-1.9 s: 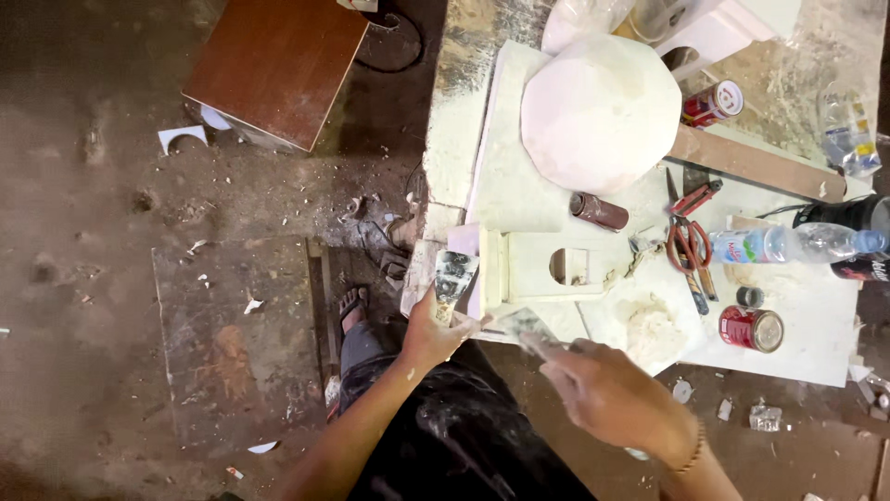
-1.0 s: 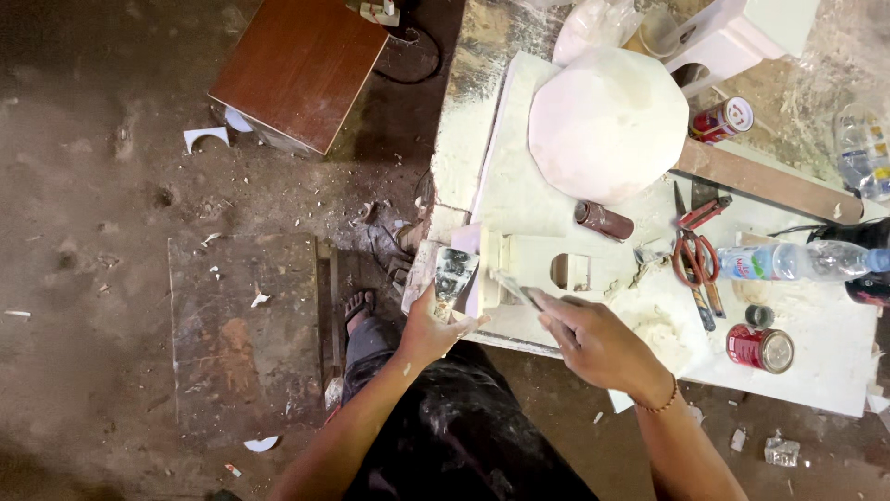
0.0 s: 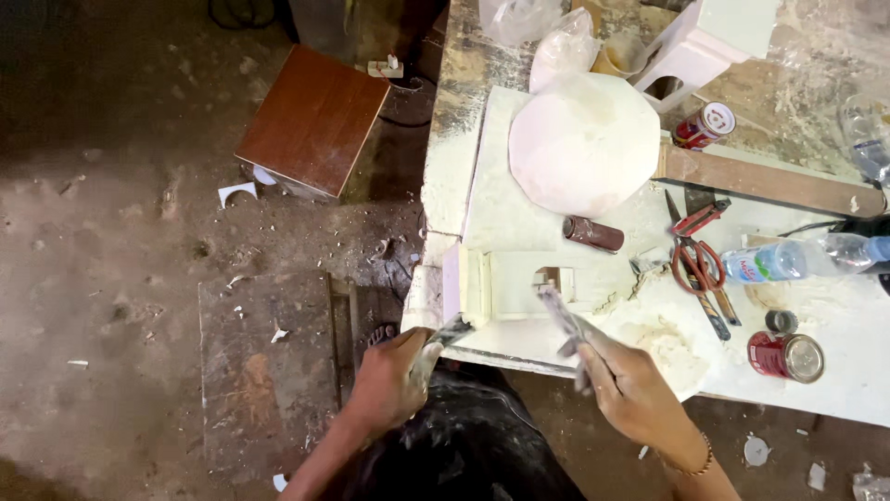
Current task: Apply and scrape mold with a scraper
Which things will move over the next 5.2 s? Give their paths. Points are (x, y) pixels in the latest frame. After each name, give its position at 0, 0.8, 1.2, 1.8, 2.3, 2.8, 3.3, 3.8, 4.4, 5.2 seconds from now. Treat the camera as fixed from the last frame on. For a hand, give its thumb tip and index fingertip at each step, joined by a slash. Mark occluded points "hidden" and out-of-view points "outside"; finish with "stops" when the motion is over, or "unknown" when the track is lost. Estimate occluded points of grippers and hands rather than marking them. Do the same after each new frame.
scraper with dark stained blade and orange-tipped handle: (431, 351) (405, 327) (401, 308) (407, 316) (409, 323) (400, 325) (418, 334) (411, 339) (414, 346) (417, 346)
scraper with plaster-coated blade and green handle: (572, 327) (510, 346) (481, 370) (492, 391) (500, 361) (510, 374) (507, 376) (520, 374) (494, 356) (489, 304)
left hand: (423, 378)/(426, 334) (391, 322)/(411, 304) (379, 288)/(440, 286) (382, 298)/(427, 272) (384, 304)/(436, 288) (376, 306)/(426, 286) (381, 328)/(419, 312) (381, 329)/(420, 298) (384, 319)/(437, 299) (388, 334)/(451, 351)
right hand: (585, 355)/(566, 312) (502, 359)/(496, 323) (476, 385)/(474, 338) (488, 418)/(472, 367) (484, 382)/(478, 332) (500, 398)/(489, 357) (503, 384)/(483, 347) (509, 389)/(496, 349) (493, 375)/(486, 335) (493, 327)/(482, 281)

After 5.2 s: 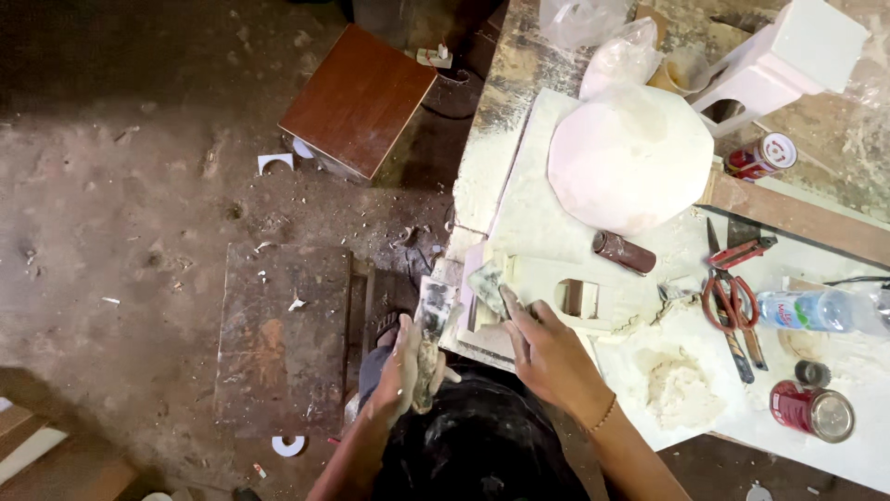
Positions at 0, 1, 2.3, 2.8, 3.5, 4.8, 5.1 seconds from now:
scraper with dark stained blade and orange-tipped handle: (430, 338) (435, 312) (438, 286) (441, 285) (438, 266) (430, 337) (441, 315)
scraper with plaster-coated blade and green handle: (508, 309) (514, 296) (503, 284) (494, 321) (500, 281) (525, 341) (522, 357)
left hand: (403, 322)/(462, 349) (396, 283)/(460, 275) (400, 259)/(456, 244) (405, 256)/(461, 253) (403, 250)/(468, 244) (431, 343)/(433, 343) (415, 329)/(425, 313)
right hand: (509, 332)/(504, 285) (511, 312)/(505, 281) (502, 301)/(497, 274) (496, 342)/(489, 316) (502, 300)/(495, 255) (530, 370)/(509, 325) (535, 350)/(512, 376)

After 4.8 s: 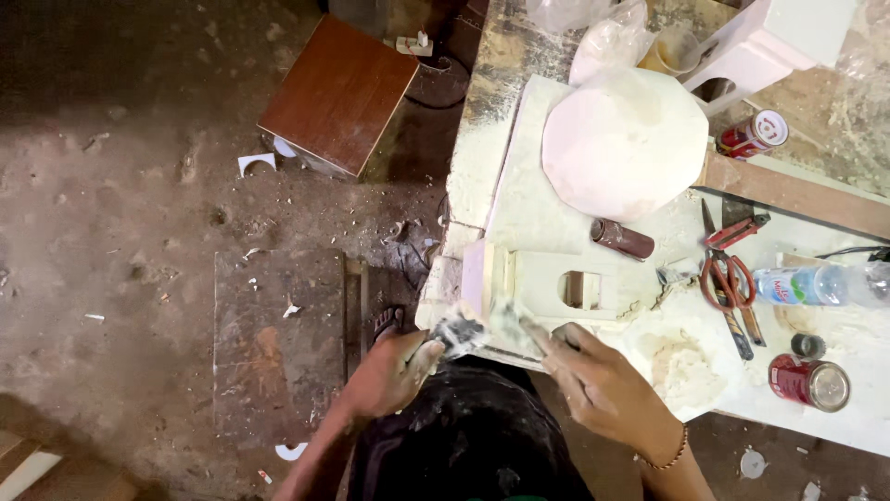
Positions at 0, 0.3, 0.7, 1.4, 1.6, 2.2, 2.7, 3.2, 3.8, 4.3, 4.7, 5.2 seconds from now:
scraper with dark stained blade and orange-tipped handle: (439, 347) (449, 323) (388, 314) (441, 286) (444, 283) (446, 287) (441, 301) (435, 313) (362, 386) (336, 452) (337, 460) (335, 453)
scraper with plaster-coated blade and green handle: (538, 345) (538, 363) (566, 318) (511, 294) (503, 348) (507, 350) (561, 293) (562, 275) (543, 263) (554, 256) (536, 260) (553, 265)
left hand: (442, 354)/(442, 351) (423, 338)/(432, 322) (393, 313)/(405, 324) (416, 274)/(442, 280) (409, 272)/(468, 247) (408, 296)/(416, 247) (412, 308)/(463, 278) (391, 314)/(445, 307) (335, 382)/(377, 358) (309, 455)/(329, 428) (312, 462)/(319, 457) (311, 451)/(316, 447)
right hand: (545, 374)/(521, 330) (552, 356)/(529, 383) (549, 333)/(546, 292) (513, 313)/(503, 285) (513, 372)/(502, 321) (515, 373)/(504, 323) (556, 317)/(545, 288) (569, 290)/(548, 277) (537, 286)/(520, 265) (563, 278)/(526, 245) (548, 280)/(510, 251) (553, 286)/(519, 259)

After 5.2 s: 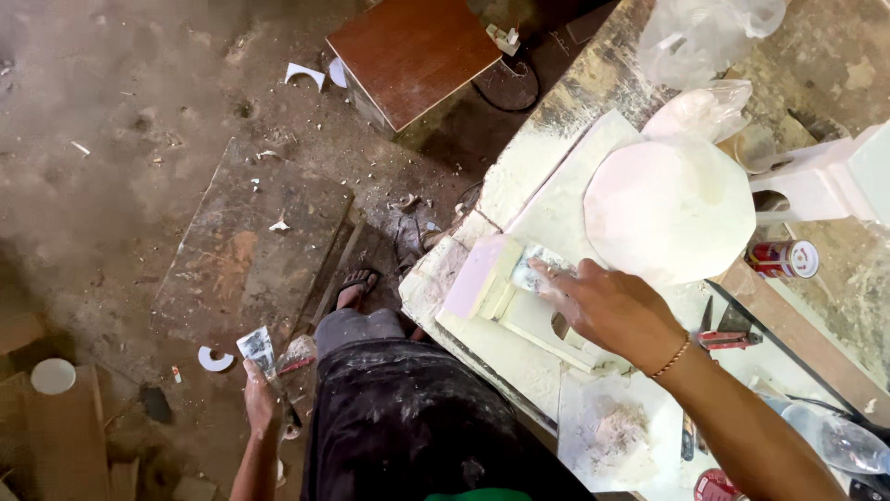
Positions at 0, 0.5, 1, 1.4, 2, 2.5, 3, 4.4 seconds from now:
scraper with dark stained blade and orange-tipped handle: (267, 374) (261, 381) (257, 378) (255, 392) (245, 390) (249, 409) stops
scraper with plaster-coated blade and green handle: (563, 285) (535, 297) (562, 314) (533, 314) (550, 331) (526, 327) (541, 298) (578, 288)
left hand: (246, 361)/(250, 361) (238, 369)/(247, 372) (234, 365)/(240, 365) (232, 379)/(246, 380) (224, 380)/(233, 382) (229, 396)/(256, 400) (234, 396)/(257, 402) (240, 397)/(262, 409)
right hand: (554, 305)/(533, 265) (529, 320)/(511, 278) (547, 334)/(530, 296) (528, 332)/(509, 291) (539, 351)/(523, 304) (518, 346)/(500, 306) (532, 321)/(519, 279) (564, 303)/(548, 269)

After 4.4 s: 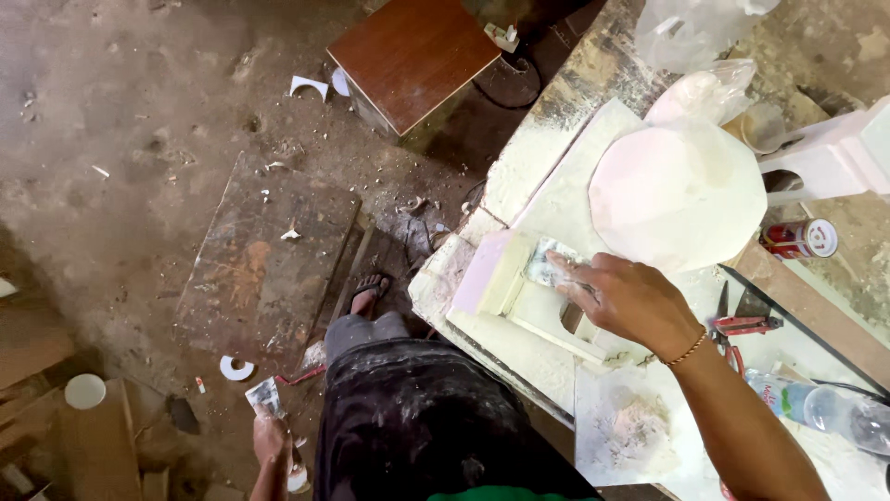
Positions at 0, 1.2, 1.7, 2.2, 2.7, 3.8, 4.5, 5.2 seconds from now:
scraper with dark stained blade and orange-tipped handle: (271, 415) (270, 396) (272, 394) (265, 372) (265, 351) (243, 294) (413, 286) (391, 241)
scraper with plaster-coated blade and green handle: (581, 278) (561, 301) (542, 314) (566, 333) (556, 287) (508, 368) (496, 368) (573, 342)
left hand: (257, 400)/(280, 412) (253, 385)/(272, 397) (259, 384)/(273, 392) (249, 363)/(268, 372) (253, 338)/(267, 355) (248, 302)/(243, 269) (414, 290)/(417, 278) (405, 243)/(411, 258)
right hand: (567, 293)/(551, 261) (548, 318)/(531, 282) (537, 334)/(521, 292) (552, 344)/(534, 308) (545, 295)/(544, 255) (486, 380)/(491, 328) (485, 373)/(487, 325) (556, 353)/(579, 315)

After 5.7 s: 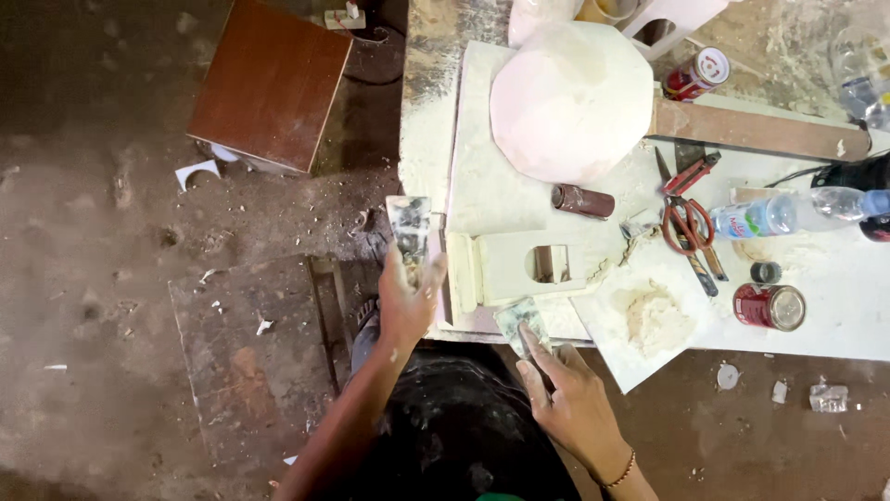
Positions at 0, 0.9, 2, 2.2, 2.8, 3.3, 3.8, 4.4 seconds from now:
scraper with dark stained blade and orange-tipped handle: (413, 255) (425, 241) (426, 237) (425, 235) (416, 237) (385, 314) (291, 325) (347, 343)
scraper with plaster-coated blade and green handle: (535, 349) (523, 342) (514, 335) (512, 321) (532, 258) (422, 308) (337, 335) (433, 299)
left hand: (449, 258)/(412, 237) (420, 226)/(409, 219) (422, 224)/(422, 214) (410, 224)/(415, 211) (402, 224)/(405, 212) (407, 311)/(411, 280) (312, 282)/(324, 273) (353, 356)/(356, 373)
right hand: (523, 368)/(523, 324) (510, 360)/(509, 320) (493, 353)/(499, 315) (494, 338)/(500, 303) (516, 265)/(531, 230) (407, 328)/(412, 278) (343, 330)/(327, 325) (420, 325)/(422, 256)

